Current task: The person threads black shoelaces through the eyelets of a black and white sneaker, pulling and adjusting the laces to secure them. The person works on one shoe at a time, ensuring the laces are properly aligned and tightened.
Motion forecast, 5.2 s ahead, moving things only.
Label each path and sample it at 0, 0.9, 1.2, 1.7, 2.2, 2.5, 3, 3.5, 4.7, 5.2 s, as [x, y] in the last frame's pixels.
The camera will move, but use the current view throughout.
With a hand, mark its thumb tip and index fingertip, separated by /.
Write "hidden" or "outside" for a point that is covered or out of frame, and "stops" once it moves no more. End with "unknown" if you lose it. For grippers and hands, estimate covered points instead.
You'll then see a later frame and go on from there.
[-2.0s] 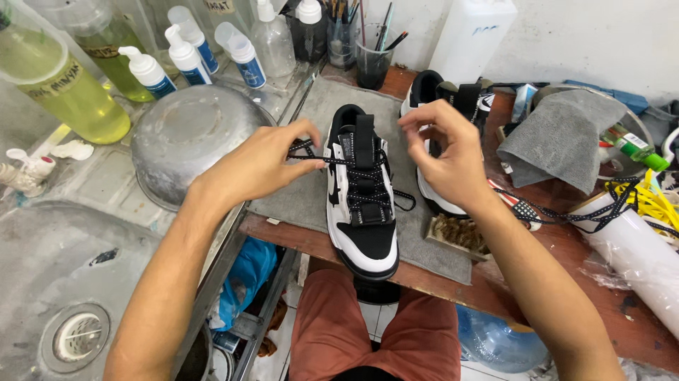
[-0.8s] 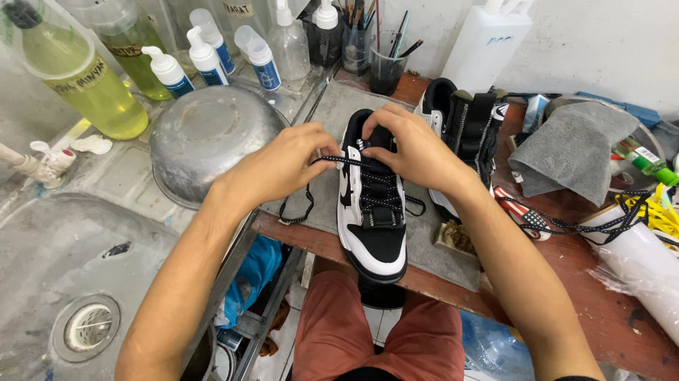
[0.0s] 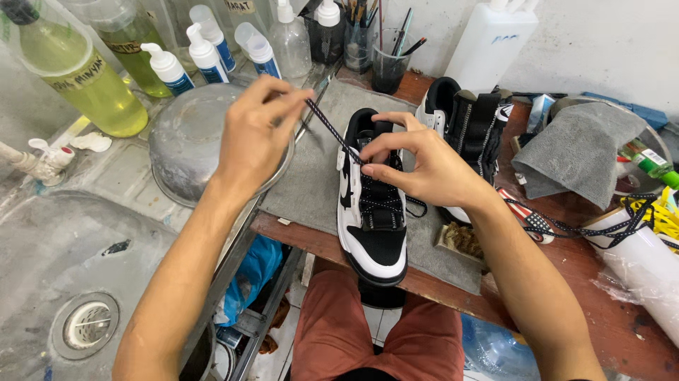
black speckled shoelace: [361, 164] [361, 197] [362, 196] [364, 196] [365, 196] [367, 195] [369, 195] [367, 196] [366, 197] [374, 193]
left hand: [302, 104]/[314, 98] [334, 167]/[338, 150] [340, 164]/[340, 151] [341, 171]/[342, 157] [346, 169]/[344, 155] [347, 168]/[345, 156] [348, 178]/[346, 165] [343, 173]/[342, 159] [351, 172]/[350, 160] [351, 171]/[351, 164]

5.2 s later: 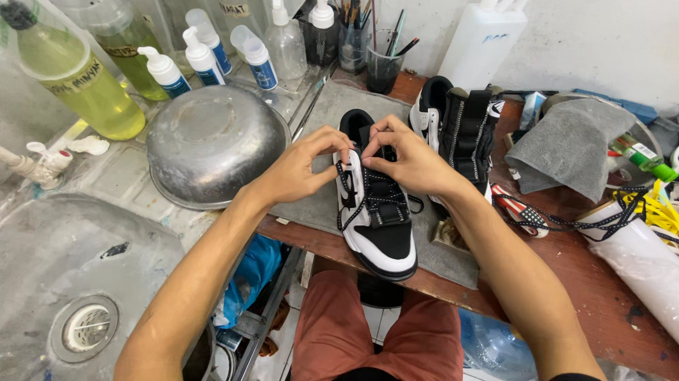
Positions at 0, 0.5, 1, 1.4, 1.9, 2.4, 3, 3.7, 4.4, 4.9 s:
black and white sneaker: [375, 198] [378, 197] [378, 197] [387, 199] [337, 194] stops
black speckled shoelace: [369, 190] [380, 169] [383, 161] [394, 164] [346, 165] [344, 176] [343, 175] stops
left hand: [346, 169]/[347, 161] [339, 175]/[340, 171] [352, 172]/[353, 163] [366, 188]/[363, 163] [322, 169]/[326, 157] [335, 163]/[336, 146] [317, 158]/[324, 146] [329, 163]/[332, 155] [324, 134]/[339, 131] [320, 143]/[311, 137]
right hand: [368, 163]/[365, 158] [450, 89]/[450, 90] [558, 40]/[560, 47] [602, 25]/[603, 32] [562, 47]/[561, 50] [365, 170]/[365, 164] [371, 171]/[355, 148] [373, 166]/[363, 135] [418, 109]/[419, 119] [445, 81]/[438, 70]

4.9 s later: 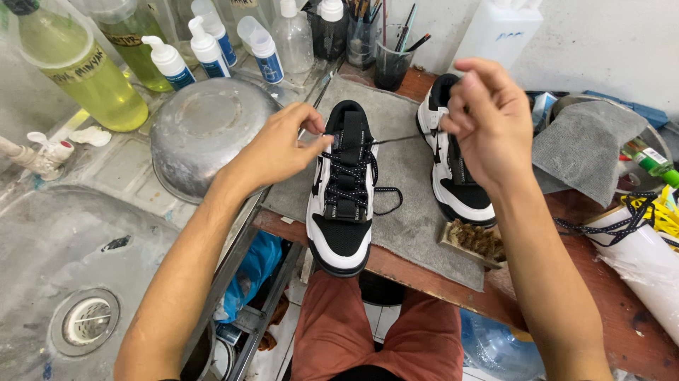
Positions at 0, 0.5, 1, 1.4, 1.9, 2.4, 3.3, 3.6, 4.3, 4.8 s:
left hand: [330, 140]/[320, 133] [330, 149]/[314, 153] [322, 152]/[320, 156] [325, 145]/[325, 153] [316, 153]/[321, 140] [316, 155]/[322, 143] [324, 155]/[334, 144] [320, 155]/[330, 146] [326, 153]/[327, 145] [324, 154]/[323, 142]
right hand: [464, 80]/[457, 69] [346, 139]/[345, 131] [338, 142]/[337, 136] [341, 146]/[338, 142] [335, 142]/[338, 142] [336, 151]/[334, 145] [344, 149]/[341, 143] [338, 152]/[338, 138] [334, 146]/[339, 137] [338, 149]/[337, 131]

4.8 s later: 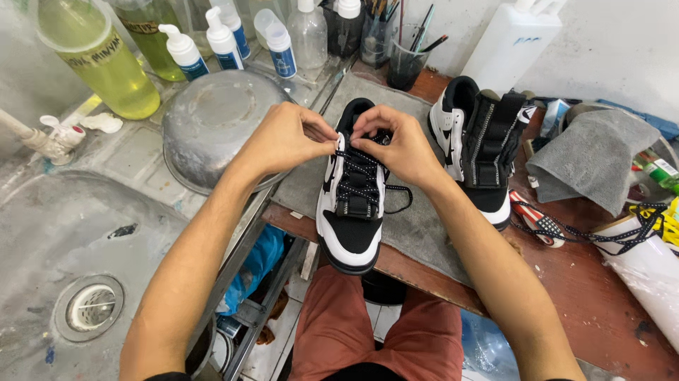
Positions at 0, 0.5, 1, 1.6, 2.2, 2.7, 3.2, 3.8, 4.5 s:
left hand: [339, 150]/[338, 139] [333, 146]/[338, 138] [342, 148]/[340, 138] [339, 149]/[333, 138] [335, 148]/[345, 140] [337, 152]/[342, 131] [345, 146]/[352, 128] [341, 141]/[344, 133] [334, 152]/[340, 139]
right hand: [352, 146]/[351, 128] [348, 142]/[352, 137] [351, 149]/[358, 147] [351, 143]/[353, 134] [358, 142]/[353, 144] [353, 146]/[361, 144] [363, 144]/[361, 139] [354, 139]/[354, 137] [353, 149]/[355, 147]

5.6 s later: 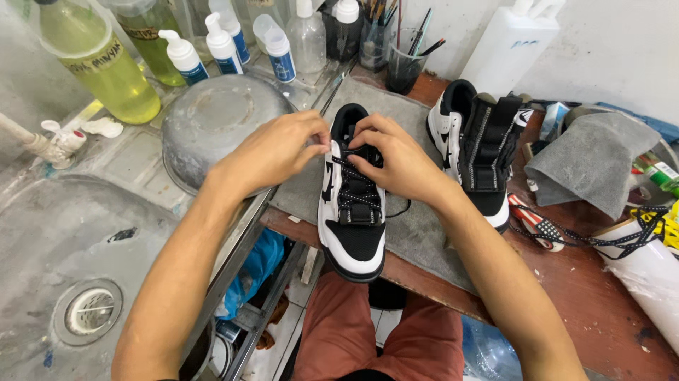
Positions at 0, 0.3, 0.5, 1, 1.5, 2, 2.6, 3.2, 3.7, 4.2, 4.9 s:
black speckled shoelace: [355, 182] [349, 170] [349, 171] [350, 166] [359, 179] [361, 178] [362, 180] [361, 173] [355, 158] [361, 170] [363, 178]
left hand: [324, 151]/[322, 150] [223, 94]/[230, 102] [192, 64]/[201, 69] [168, 25]/[167, 25] [371, 152]/[380, 140] [375, 146]/[378, 141] [376, 153]/[382, 150] [387, 134]/[392, 122] [315, 58]/[325, 39] [368, 118]/[378, 110] [371, 155]/[373, 150]
right hand: [351, 159]/[352, 149] [354, 155]/[354, 151] [360, 144]/[352, 154] [359, 168]/[361, 153] [377, 151]/[386, 146] [391, 155]/[391, 144] [391, 157]/[382, 138] [393, 158]/[386, 147] [381, 151]/[382, 148] [388, 155]/[387, 148] [389, 154]/[385, 148]

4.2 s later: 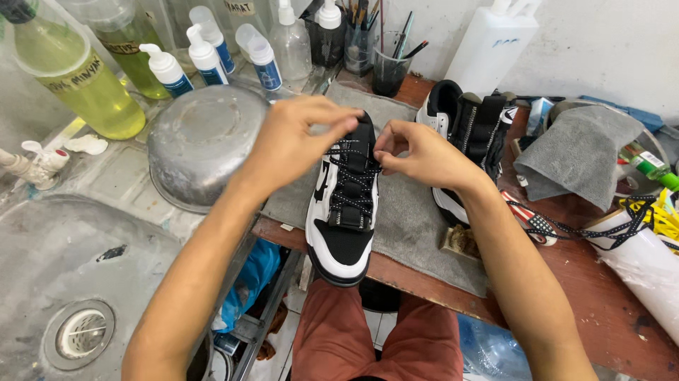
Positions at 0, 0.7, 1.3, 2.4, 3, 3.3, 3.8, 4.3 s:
left hand: [355, 125]/[365, 117] [361, 161]/[363, 156] [365, 154]/[366, 149] [372, 159]/[376, 154] [367, 162]/[373, 156] [368, 160]/[376, 137] [366, 159]/[378, 135] [373, 157]/[379, 139]
right hand: [378, 160]/[377, 153] [379, 159]/[375, 153] [382, 168]/[374, 153] [384, 173]/[381, 149] [385, 176]/[386, 165] [387, 171]/[388, 164] [388, 160]/[383, 154] [387, 157]/[386, 153]

